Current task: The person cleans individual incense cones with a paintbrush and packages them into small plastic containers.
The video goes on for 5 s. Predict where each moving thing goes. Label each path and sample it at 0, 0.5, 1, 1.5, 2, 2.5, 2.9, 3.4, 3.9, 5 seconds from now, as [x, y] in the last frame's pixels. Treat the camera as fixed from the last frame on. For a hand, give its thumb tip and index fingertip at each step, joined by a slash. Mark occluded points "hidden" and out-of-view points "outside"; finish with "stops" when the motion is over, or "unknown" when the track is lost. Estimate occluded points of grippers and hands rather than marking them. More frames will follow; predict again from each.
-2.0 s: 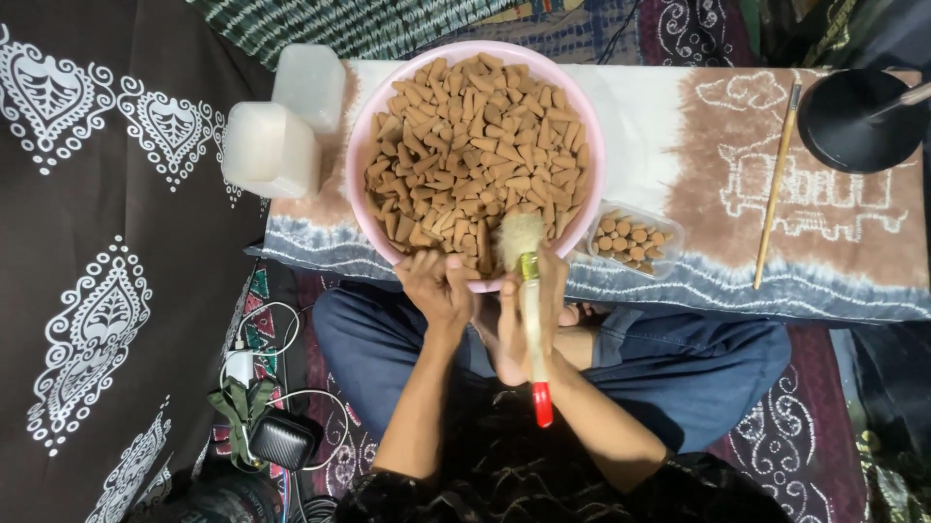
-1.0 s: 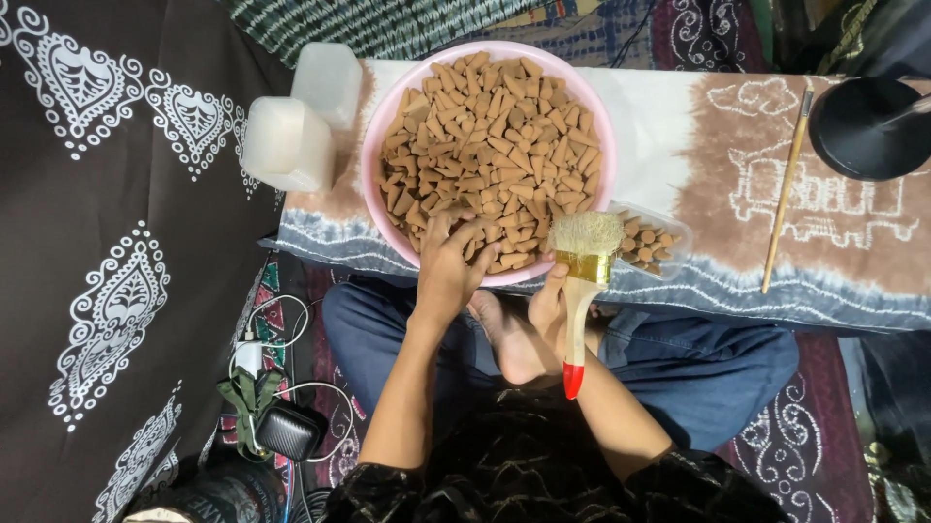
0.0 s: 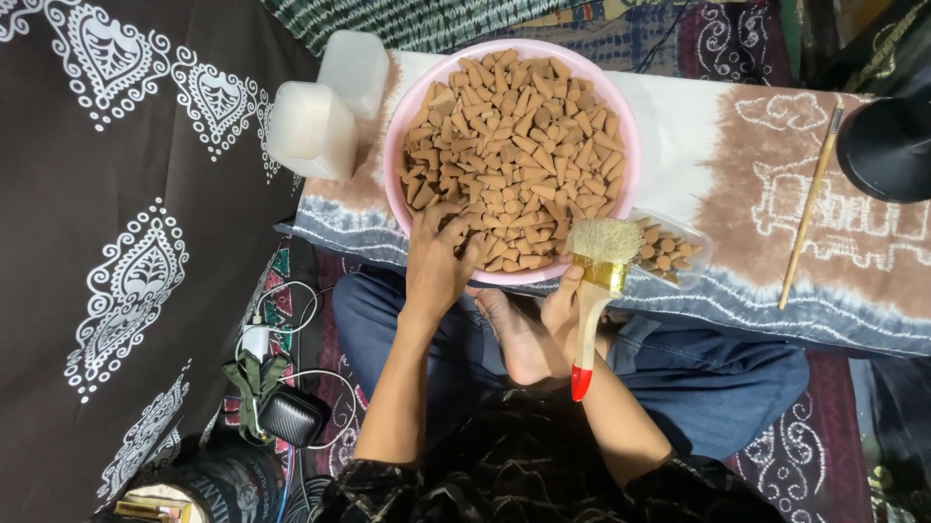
left hand: [482, 237]/[476, 222] [459, 213]/[457, 209] [506, 265]/[481, 243] [459, 216]/[444, 192] [492, 261]/[472, 235] [462, 250]/[461, 236] [444, 234]/[444, 221] [508, 222]/[500, 191] [510, 221]/[500, 191] [455, 187]/[455, 180]
right hand: [569, 257]/[572, 246] [568, 255]/[576, 247] [575, 259]/[564, 251] [569, 262]/[562, 251] [570, 260]/[560, 251] [568, 269]/[580, 253] [560, 255]/[601, 240] [571, 270]/[592, 254] [558, 266]/[591, 242] [561, 268]/[581, 247]

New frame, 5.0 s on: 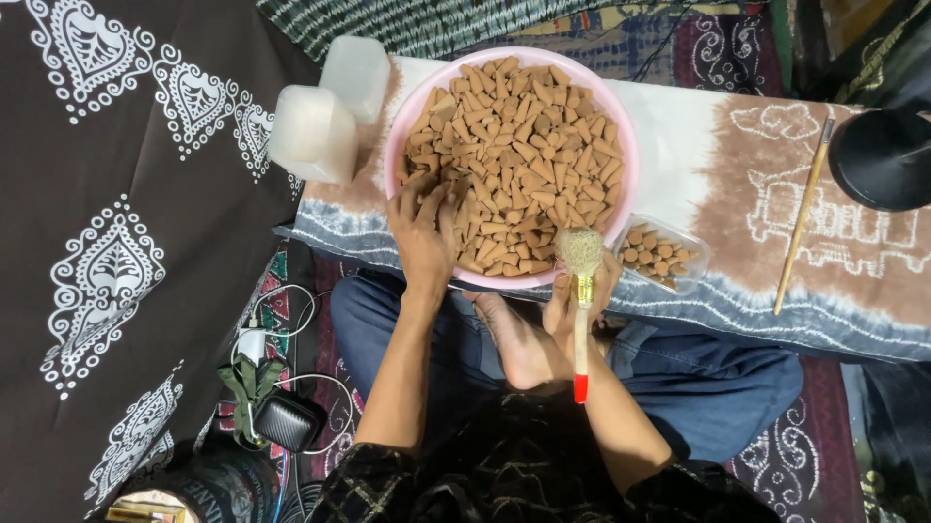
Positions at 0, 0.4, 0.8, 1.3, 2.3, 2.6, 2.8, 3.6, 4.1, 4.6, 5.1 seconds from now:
left hand: [453, 192]/[453, 184] [493, 227]/[470, 210] [451, 197]/[445, 181] [488, 209]/[473, 207] [501, 228]/[488, 218] [480, 215]/[483, 205] [474, 214]/[480, 203] [478, 226]/[487, 216] [511, 243]/[493, 226] [490, 240]/[478, 222] [505, 251]/[495, 234]

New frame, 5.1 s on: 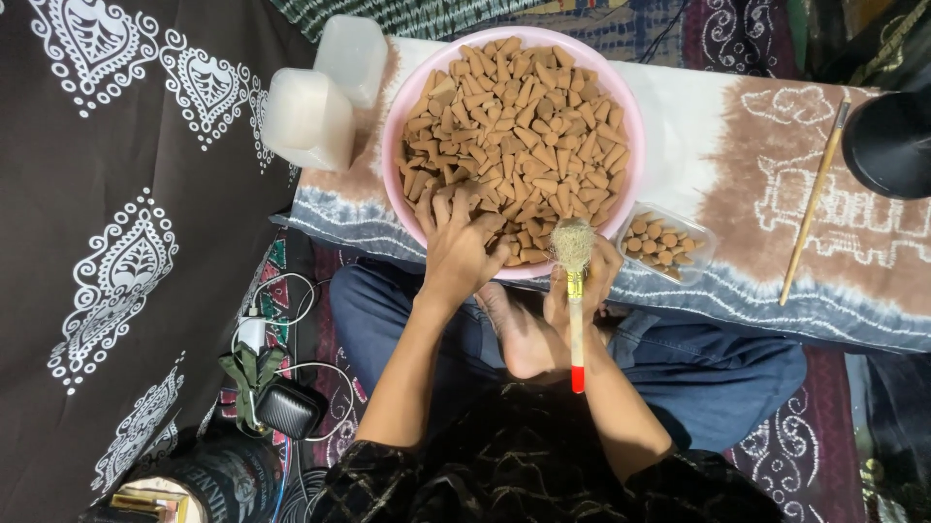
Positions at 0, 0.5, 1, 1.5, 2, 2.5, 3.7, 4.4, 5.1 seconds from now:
left hand: [508, 242]/[498, 224] [509, 248]/[510, 223] [494, 228]/[479, 230] [476, 218]/[478, 197] [472, 214]/[461, 189] [477, 235]/[469, 187] [481, 181]/[477, 177] [531, 245]/[531, 206] [534, 247]/[526, 217]

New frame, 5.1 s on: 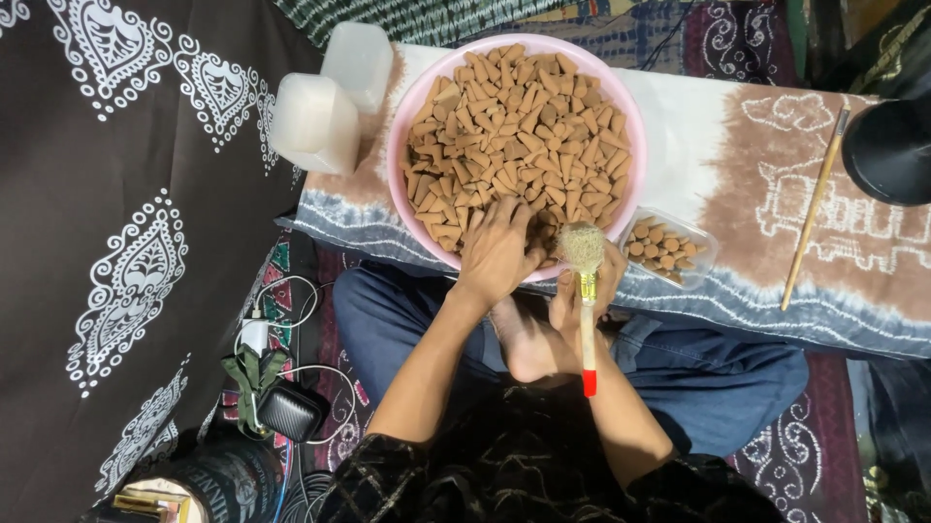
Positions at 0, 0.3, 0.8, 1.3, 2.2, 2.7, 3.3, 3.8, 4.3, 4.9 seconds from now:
wide paintbrush with red-tipped handle: [588, 299] [596, 299] [631, 265] [630, 260] [623, 264] [623, 261] [621, 260] [600, 217] [570, 227] [579, 226]
brown incense cone: hidden hidden hidden hidden hidden hidden hidden [508, 209] [492, 193] [500, 193]
left hand: [535, 250]/[528, 221] [542, 250]/[529, 231] [544, 242]/[527, 242] [490, 189]/[487, 198] [524, 244]/[514, 235] [504, 211]/[489, 203] [543, 224]/[538, 216] [511, 211]/[509, 192] [486, 193]/[483, 178] [503, 199]/[500, 182]
right hand: [563, 265]/[586, 237] [563, 259]/[596, 236] [615, 250]/[589, 247] [596, 239]/[573, 247] [594, 241]/[578, 246] [597, 238]/[574, 244] [593, 239]/[572, 249] [542, 217]/[562, 195] [521, 243]/[540, 217] [516, 232]/[546, 206]

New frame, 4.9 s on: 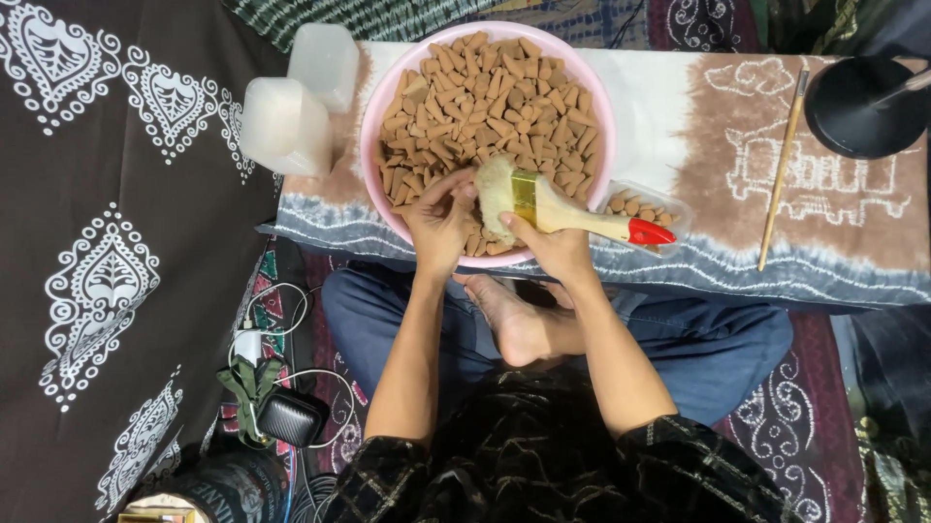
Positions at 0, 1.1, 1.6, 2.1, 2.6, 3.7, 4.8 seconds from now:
wide paintbrush with red-tipped handle: [557, 209] [580, 197] [549, 204] [569, 199] [570, 199] [556, 206] [575, 190]
brown incense cone: [474, 182] [497, 188] [470, 176] [490, 189] [484, 185] [477, 183] [492, 181]
left hand: [478, 188]/[474, 170] [495, 192]/[498, 176] [464, 184]/[461, 159] [492, 198]/[492, 177] [482, 191]/[479, 174] [481, 188]/[480, 168] [496, 186]/[496, 166]
right hand: [495, 220]/[523, 192] [531, 191]/[547, 180] [492, 209]/[512, 193] [514, 188]/[526, 193] [518, 200]/[534, 187] [493, 216]/[514, 197] [508, 187]/[532, 178]

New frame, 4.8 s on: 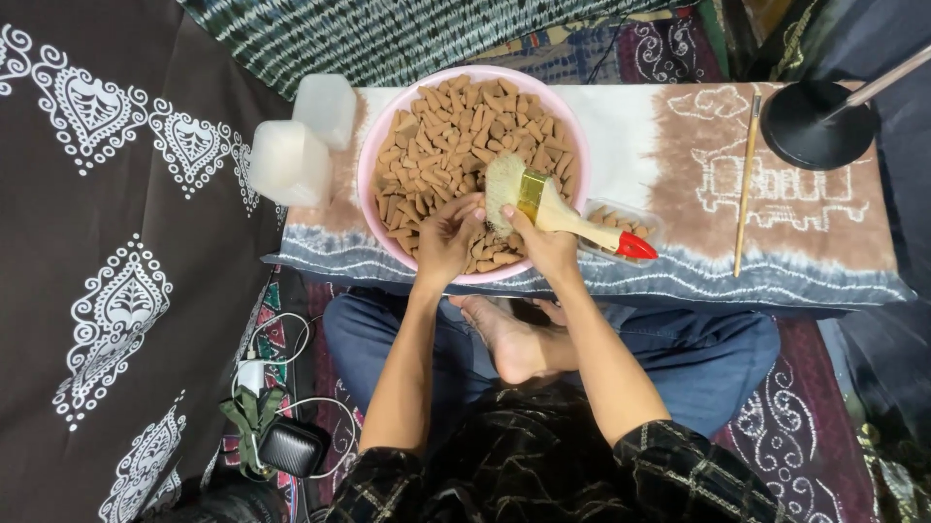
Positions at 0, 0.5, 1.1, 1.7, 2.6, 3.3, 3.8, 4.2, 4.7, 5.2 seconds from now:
brown incense cone: [480, 208] [476, 206] [475, 206] [466, 202] [476, 211] [472, 209] [480, 211] [468, 202] [458, 200] [458, 203]
left hand: [484, 211]/[483, 194] [472, 211]/[474, 193] [472, 211]/[477, 195] [461, 209]/[465, 192] [479, 219]/[475, 203] [472, 214]/[471, 202] [480, 216]/[480, 204] [466, 208]/[464, 194] [452, 207]/[453, 195] [457, 208]/[458, 194]
right hand: [494, 211]/[517, 203] [502, 208]/[519, 205] [509, 213]/[529, 202] [500, 212]/[520, 205] [507, 203]/[520, 207] [489, 212]/[509, 200] [493, 209]/[521, 205] [498, 218]/[523, 206] [488, 231]/[509, 206] [488, 235]/[504, 209]

